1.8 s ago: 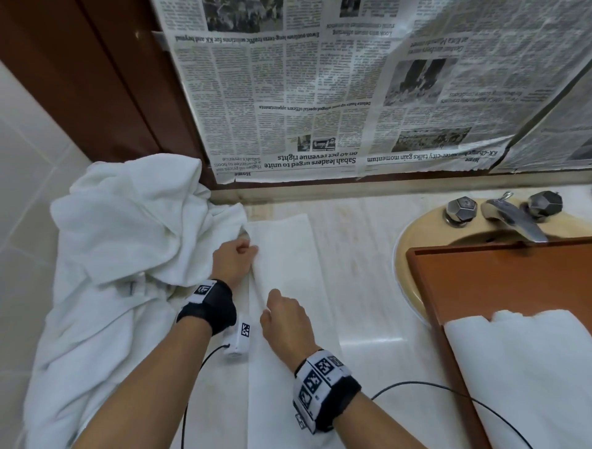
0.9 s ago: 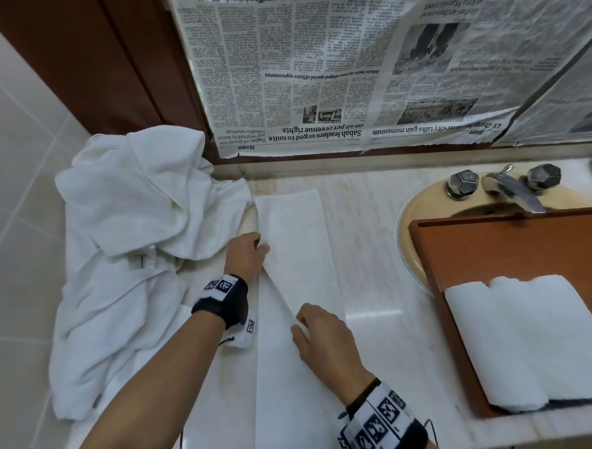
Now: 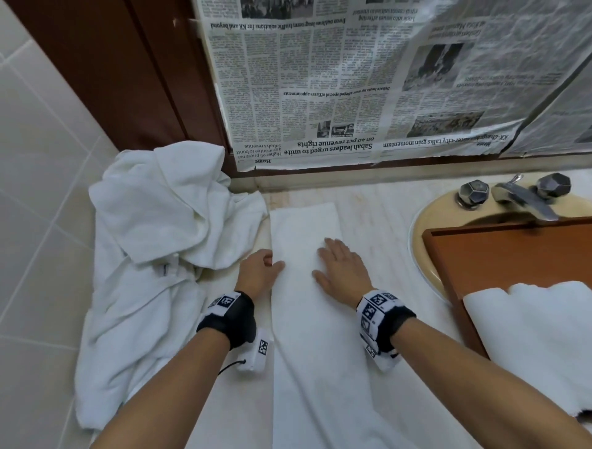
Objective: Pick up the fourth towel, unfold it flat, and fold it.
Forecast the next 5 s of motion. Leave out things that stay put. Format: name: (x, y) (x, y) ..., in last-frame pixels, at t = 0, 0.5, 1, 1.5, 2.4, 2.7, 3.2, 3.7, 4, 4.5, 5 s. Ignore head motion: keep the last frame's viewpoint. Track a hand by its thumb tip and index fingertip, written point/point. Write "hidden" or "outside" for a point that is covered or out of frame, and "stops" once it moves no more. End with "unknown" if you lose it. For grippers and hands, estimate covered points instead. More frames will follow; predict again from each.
white hand towel: (313, 329) (315, 309) (318, 307) (318, 312) (317, 307) (318, 311) (322, 311) (325, 313) (332, 316) (328, 319) (335, 331)
left hand: (280, 262)/(276, 261) (283, 216)/(278, 224) (287, 221)/(281, 218) (280, 225)/(277, 214) (303, 239)/(302, 223) (295, 244)/(290, 226) (310, 260)/(296, 239) (297, 291)/(297, 264) (298, 296)/(298, 265) (292, 316)/(288, 288) (310, 355)/(298, 324)
right hand: (315, 269)/(320, 250) (333, 218)/(335, 218) (341, 218)/(343, 221) (342, 217)/(342, 220) (317, 245)/(317, 228) (335, 240)/(340, 221) (333, 262)/(334, 240) (341, 298)/(339, 272) (346, 277)/(345, 254) (351, 331)/(351, 305) (360, 369)/(365, 365)

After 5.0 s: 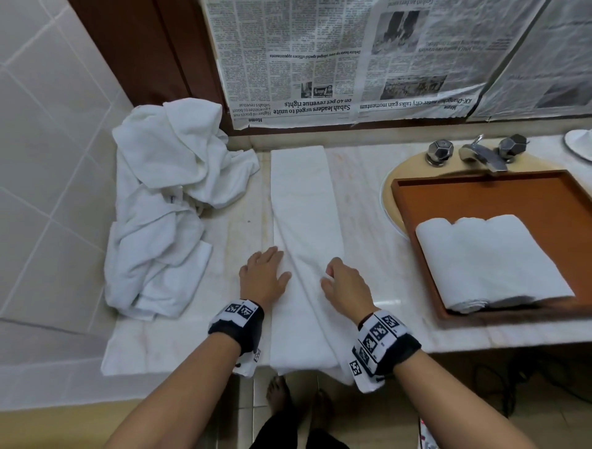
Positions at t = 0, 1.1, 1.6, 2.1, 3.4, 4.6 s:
white hand towel: (308, 252) (300, 243) (307, 252) stops
left hand: (288, 271)/(280, 250) (291, 266)/(292, 247) (283, 274)/(285, 253) (297, 245)/(291, 224) (282, 285)/(285, 260) (299, 255)/(295, 234)
right hand: (325, 277)/(329, 275) (298, 267)/(302, 248) (325, 277)/(329, 253) (320, 245)/(324, 224) (283, 358)/(286, 364) (316, 250)/(321, 230)

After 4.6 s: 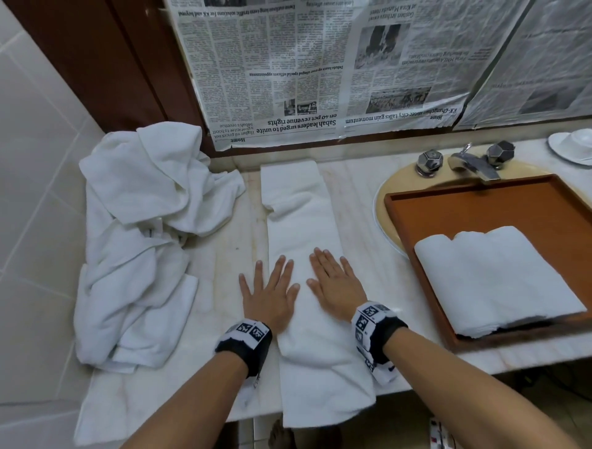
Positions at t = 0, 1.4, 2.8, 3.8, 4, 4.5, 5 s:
white hand towel: (303, 280) (312, 280) (306, 280) (307, 258) (307, 261) (313, 265) (314, 268)
left hand: (294, 284)/(288, 260) (303, 315)/(284, 284) (282, 366)/(284, 325) (315, 317)/(302, 281) (319, 349)/(304, 305) (306, 361)/(304, 357) (300, 377)/(297, 374)
right hand: (311, 277)/(314, 253) (357, 397)/(360, 380) (341, 344)/(340, 316) (340, 299)/(344, 273) (338, 332)/(342, 297) (340, 362)/(346, 316) (359, 369)/(363, 350)

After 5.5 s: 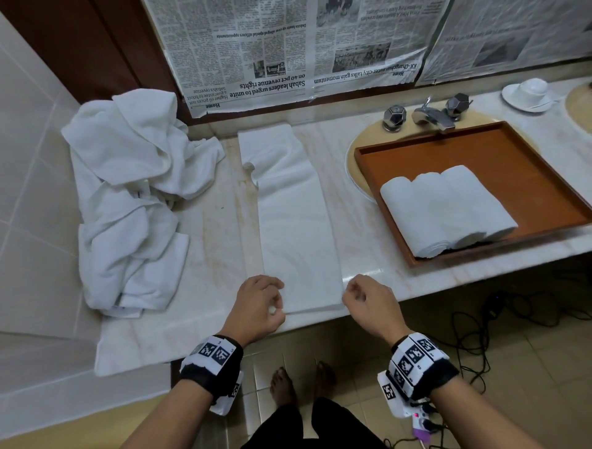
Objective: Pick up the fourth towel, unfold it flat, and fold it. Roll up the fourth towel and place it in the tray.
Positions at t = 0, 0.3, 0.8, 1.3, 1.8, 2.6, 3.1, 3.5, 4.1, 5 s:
white hand towel: (293, 218) (294, 219) (293, 219) (290, 217) (294, 215) (293, 213) (293, 215) (294, 216) (294, 208) (292, 205)
left hand: (280, 311)/(279, 310) (283, 293)/(279, 295) (280, 273)/(273, 250) (293, 278)/(283, 261) (297, 275)/(286, 257) (295, 279)/(293, 282) (288, 288)/(287, 291) (301, 309)/(301, 291) (285, 275)/(287, 266) (279, 267)/(281, 259)
right hand: (344, 292)/(347, 294) (340, 287)/(342, 283) (326, 272)/(330, 247) (310, 264)/(312, 246) (318, 258)/(318, 234) (326, 274)/(326, 275) (332, 293)/(324, 284) (330, 301)/(327, 294) (332, 271)/(324, 268) (329, 262)/(327, 262)

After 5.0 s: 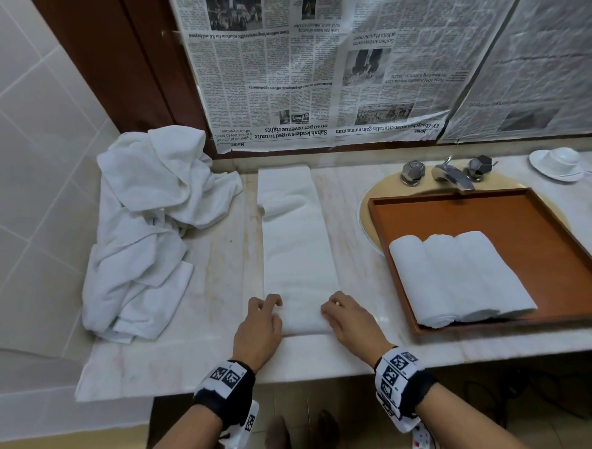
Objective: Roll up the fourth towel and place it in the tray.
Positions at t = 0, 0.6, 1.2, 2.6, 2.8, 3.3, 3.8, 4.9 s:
white hand towel: (297, 250) (294, 253) (293, 257) (295, 264) (296, 262) (296, 261) (297, 263) (297, 275)
left hand: (275, 313)/(279, 305) (295, 330)/(289, 319) (278, 323)/(281, 309) (298, 338)/(292, 314) (298, 331)/(291, 311) (290, 339)/(289, 304) (293, 325)/(288, 290) (294, 304)/(291, 308)
right hand: (327, 315)/(325, 315) (323, 322)/(323, 321) (322, 339)/(320, 322) (310, 324)/(316, 318) (312, 321)/(315, 305) (308, 303)/(312, 308) (313, 321)/(309, 297) (306, 332)/(312, 310)

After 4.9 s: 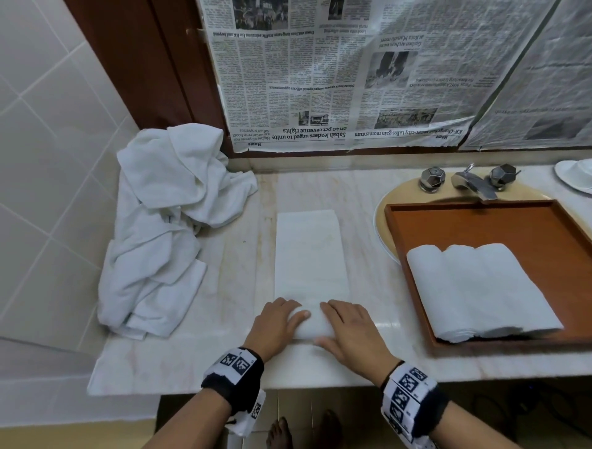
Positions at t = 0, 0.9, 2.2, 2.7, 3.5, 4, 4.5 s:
white hand towel: (311, 280) (311, 284) (314, 298) (314, 306) (315, 301) (313, 310) (311, 317)
left hand: (308, 310)/(303, 313) (316, 331)/(305, 306) (319, 339)/(305, 304) (318, 331)/(305, 308) (317, 320)/(308, 292) (318, 310)/(311, 309) (310, 323)/(301, 301)
right hand: (319, 339)/(325, 316) (317, 333)/(319, 312) (319, 340)/(322, 318) (318, 346)/(321, 310) (321, 330)/(324, 299) stops

